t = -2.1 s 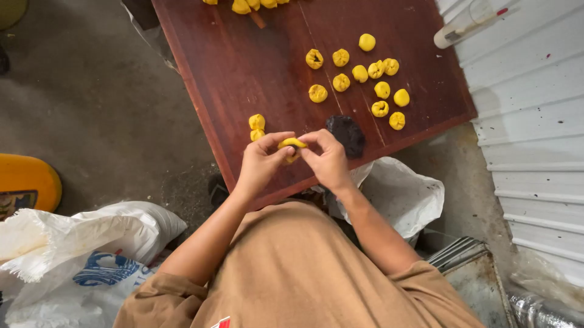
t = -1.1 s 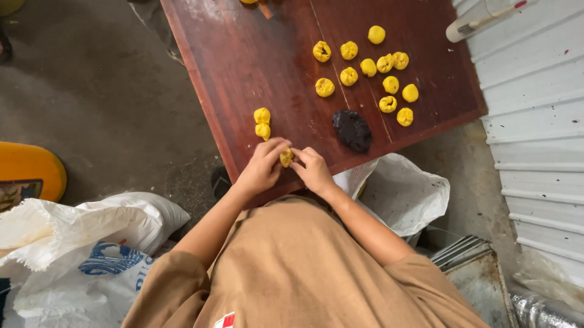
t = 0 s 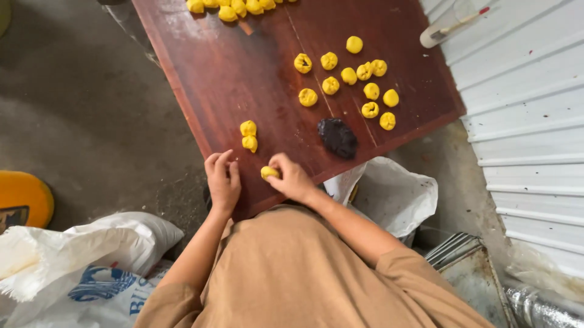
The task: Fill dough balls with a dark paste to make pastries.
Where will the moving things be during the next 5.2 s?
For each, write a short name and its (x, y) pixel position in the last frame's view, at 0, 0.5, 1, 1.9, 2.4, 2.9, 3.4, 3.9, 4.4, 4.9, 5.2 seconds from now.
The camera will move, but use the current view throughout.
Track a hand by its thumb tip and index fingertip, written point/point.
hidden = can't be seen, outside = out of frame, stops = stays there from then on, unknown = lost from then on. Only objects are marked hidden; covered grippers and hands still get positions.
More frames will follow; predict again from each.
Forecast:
yellow dough ball: (269, 172) (383, 96) (387, 75) stops
yellow dough ball: (250, 143) (262, 144) (241, 144) hidden hidden (258, 145) (284, 139) (321, 141) (300, 144) (284, 161) (279, 157)
yellow dough ball: (248, 128) (261, 127) (256, 133) (272, 118) stops
pinch of dark paste: hidden hidden hidden hidden hidden hidden (363, 127) (319, 143) (299, 146) hidden hidden
left hand: (235, 164)/(231, 151) (267, 133)/(256, 121) (245, 148)/(242, 139) (280, 120)/(260, 92) (275, 137)/(263, 113) (257, 151)/(251, 145) (276, 139)/(270, 130) (323, 147)/(318, 128) (293, 147)/(291, 128) (292, 169)/(289, 157) (278, 164)/(278, 144)
right hand: (269, 182)/(272, 166) (370, 90)/(404, 73) (252, 151)/(248, 134) (361, 118)/(377, 99) (359, 132)/(364, 122) (353, 132)/(356, 123) (362, 127)/(362, 120) (318, 147)/(332, 124) (302, 159)/(301, 136) (294, 166)/(290, 156) (284, 166)/(283, 150)

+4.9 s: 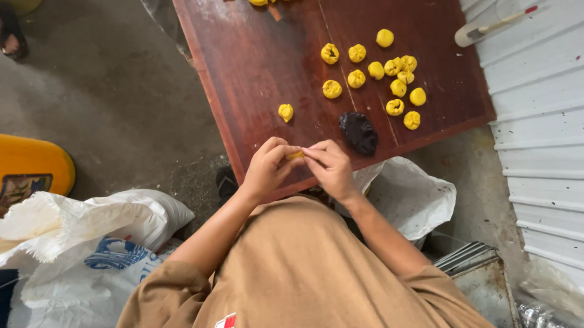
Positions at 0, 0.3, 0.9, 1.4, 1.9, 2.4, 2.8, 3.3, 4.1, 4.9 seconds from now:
yellow dough ball: (296, 154) (291, 149) (286, 149) (289, 155) (442, 104) stops
yellow dough ball: (286, 112) (286, 112) (286, 112) (286, 112) hidden hidden hidden hidden (318, 127) (314, 140)
pinch of dark paste: hidden hidden hidden hidden hidden hidden hidden hidden (335, 130) (314, 140)
left hand: (302, 162)/(301, 150) (288, 156)/(289, 135) (285, 155)/(283, 152) (260, 137)/(260, 123) (291, 120)/(299, 103) (297, 131)/(292, 105) (305, 122)/(298, 93) (275, 135)/(273, 112) (310, 126)/(311, 113) (310, 159)/(311, 126)
right hand: (305, 159)/(301, 149) (294, 158)/(294, 142) (289, 156)/(287, 151) (285, 165)/(290, 153) (423, 109)/(441, 104) (402, 126)/(409, 118) (386, 139)/(386, 132) (364, 119)/(368, 113) (338, 137)/(336, 126) (317, 147)/(320, 130)

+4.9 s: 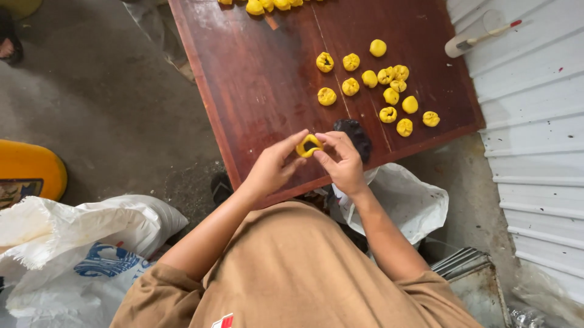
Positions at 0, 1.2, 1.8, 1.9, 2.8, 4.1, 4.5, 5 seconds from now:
yellow dough ball: (309, 146) (286, 155) (359, 111) (418, 86) hidden (406, 73) stops
bunch of yellow dough pieces: hidden hidden outside outside outside (268, 136) stops
yellow dough ball: hidden hidden hidden hidden hidden hidden (259, 110) (276, 145)
left hand: (305, 165)/(306, 132) (285, 158)/(281, 152) (263, 148)/(264, 135) (262, 147)/(264, 135) (252, 144)/(254, 132) (272, 146)/(264, 139) (253, 108)/(254, 100) (282, 145)/(275, 135)
right hand: (312, 153)/(315, 136) (290, 159)/(290, 150) (358, 116)/(357, 114) (420, 88)/(430, 79) (316, 13)/outside (349, 150)/(354, 127) (358, 122)/(359, 107) (364, 107)/(366, 99)

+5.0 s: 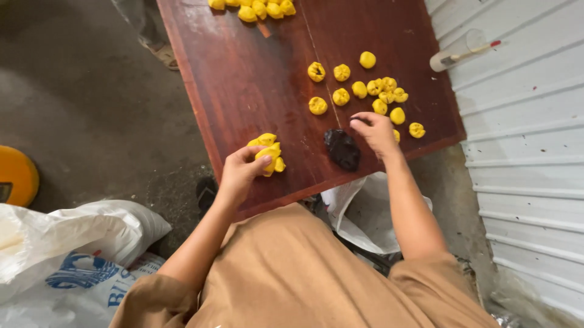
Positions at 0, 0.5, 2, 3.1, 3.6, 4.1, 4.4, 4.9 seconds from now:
yellow dough ball: (266, 157) (291, 139) (282, 178) (246, 141) (238, 137) (247, 133) (313, 91) (366, 65)
pinch of dark paste: (357, 120) (293, 142) (299, 154) hidden hidden hidden hidden hidden
left hand: (272, 158)/(266, 147) (293, 148)/(290, 130) (296, 172)/(294, 146) (251, 140)/(258, 126) (247, 142)/(245, 145) (235, 143)/(233, 130) (238, 149)/(241, 140) (262, 155)/(260, 152)
right hand: (352, 123)/(353, 115) (294, 145)/(305, 130) (311, 148)/(311, 141) (264, 145)/(257, 119) (253, 143)/(254, 142) (255, 138)/(259, 129) (325, 93)/(327, 85) (356, 118)/(363, 113)

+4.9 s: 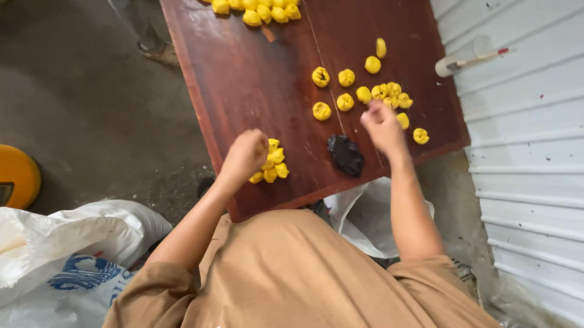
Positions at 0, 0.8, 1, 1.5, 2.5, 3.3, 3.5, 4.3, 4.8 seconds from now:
yellow dough ball: hidden (267, 153) (259, 155) (281, 133) (293, 152) (286, 146) (282, 150) (258, 144) (255, 144)
pinch of dark paste: hidden hidden hidden (287, 131) (302, 145) (294, 137) (291, 141) hidden hidden
left hand: (265, 151)/(263, 148) (271, 150)/(269, 134) (269, 156)/(267, 138) (283, 141)/(279, 121) (295, 149)/(295, 138) (289, 152)/(288, 125) (289, 159)/(282, 136) (262, 156)/(250, 130) (249, 150)/(247, 135)
right hand: (361, 117)/(368, 112) (355, 148)/(349, 139) (359, 143)/(358, 134) (289, 135)/(290, 126) (314, 145)/(307, 130) (305, 152)/(300, 127) (305, 148)/(300, 130) (268, 154)/(262, 134) (259, 143)/(256, 123)

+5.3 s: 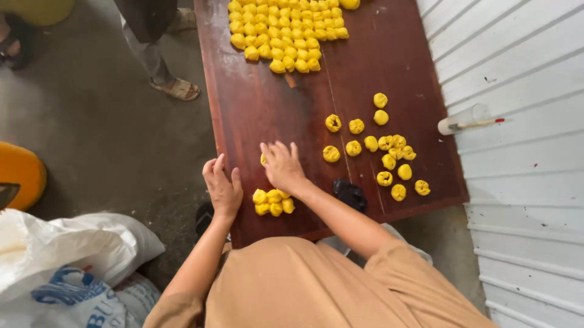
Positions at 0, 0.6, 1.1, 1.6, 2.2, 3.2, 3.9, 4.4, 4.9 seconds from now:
yellow dough ball: (266, 159) (376, 119) stops
yellow dough ball: hidden (292, 171) (289, 156) (283, 176) (289, 172) (293, 164) (299, 172) (313, 180) (300, 184)
pinch of dark paste: hidden hidden hidden hidden hidden (298, 169) (302, 176) (312, 181) hidden
left hand: (236, 170)/(222, 155) (290, 177)/(288, 165) (288, 165)/(290, 143) (285, 181)/(283, 165) (293, 181)/(290, 164) (295, 173)/(291, 160) (296, 172)/(296, 167) (307, 198)/(310, 174) (300, 192)/(297, 181)
right hand: (266, 166)/(262, 144) (385, 138)/(386, 134) (344, 173)/(340, 162) (367, 173)/(364, 171) (367, 169)/(363, 165) (300, 176)/(299, 162) (312, 176)/(308, 167) (324, 175)/(321, 165) (309, 192)/(307, 176)

